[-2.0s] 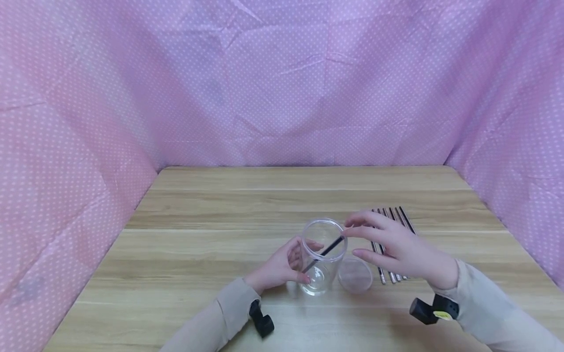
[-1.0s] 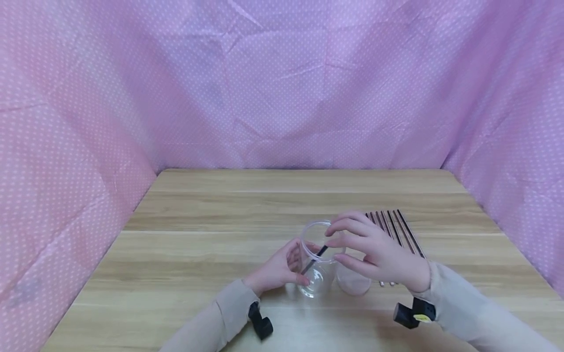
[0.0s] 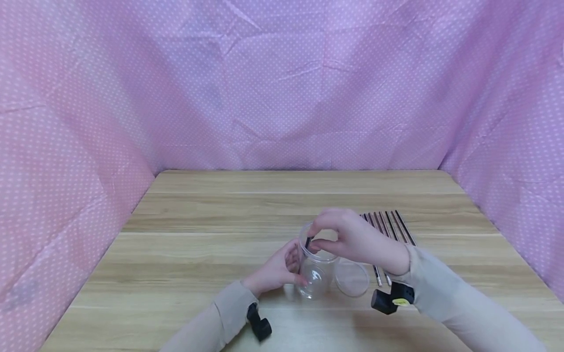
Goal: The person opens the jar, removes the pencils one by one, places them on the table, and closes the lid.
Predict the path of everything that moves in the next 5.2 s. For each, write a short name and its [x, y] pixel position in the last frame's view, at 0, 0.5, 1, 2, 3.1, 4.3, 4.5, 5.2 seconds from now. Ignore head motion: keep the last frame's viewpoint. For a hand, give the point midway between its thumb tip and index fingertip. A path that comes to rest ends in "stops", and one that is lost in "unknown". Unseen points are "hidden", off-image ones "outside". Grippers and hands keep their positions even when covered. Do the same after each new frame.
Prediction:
dark pencil with eraser: [307, 256] [307, 257] [313, 250] [325, 221] [331, 201] [410, 232] [414, 236] [427, 239]
right hand: [309, 247] [308, 246] [311, 221] [326, 171] [323, 159] [390, 192] [394, 198] [408, 206]

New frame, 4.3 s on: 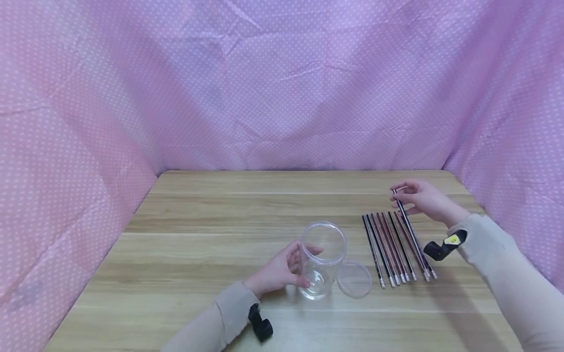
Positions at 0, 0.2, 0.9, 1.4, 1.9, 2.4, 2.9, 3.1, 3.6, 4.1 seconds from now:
dark pencil with eraser: [414, 234] [417, 238] [430, 240] [430, 243] [427, 243] [426, 243] stops
right hand: [393, 193] [397, 199] [411, 207] [411, 211] [408, 213] [407, 214] [406, 214] [406, 214] [405, 211] [409, 199]

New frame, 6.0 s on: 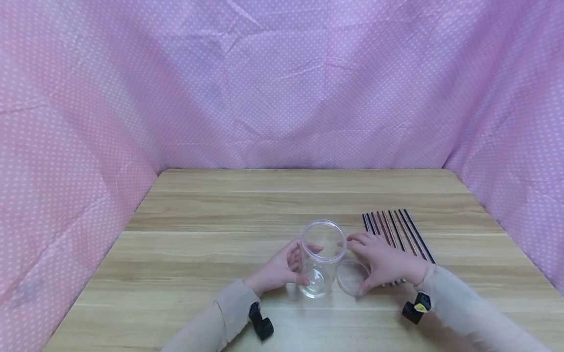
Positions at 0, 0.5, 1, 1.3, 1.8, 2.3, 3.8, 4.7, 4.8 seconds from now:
translucent round jar lid: [353, 278] [354, 278] [352, 276] [351, 271] [357, 235] [361, 223] [345, 229] [325, 242] [325, 242]
right hand: [347, 271] [344, 278] [342, 277] [346, 269] [357, 234] [359, 222] [340, 227] [320, 242] [321, 242]

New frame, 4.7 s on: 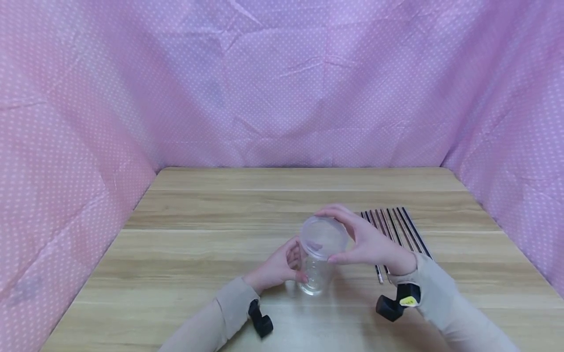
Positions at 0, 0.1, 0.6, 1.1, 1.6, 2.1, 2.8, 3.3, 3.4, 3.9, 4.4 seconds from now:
right hand: [319, 238] [319, 238] [320, 240] [325, 230] [325, 231] [327, 236] [328, 228] [328, 237] [330, 238] [335, 230] [327, 228]

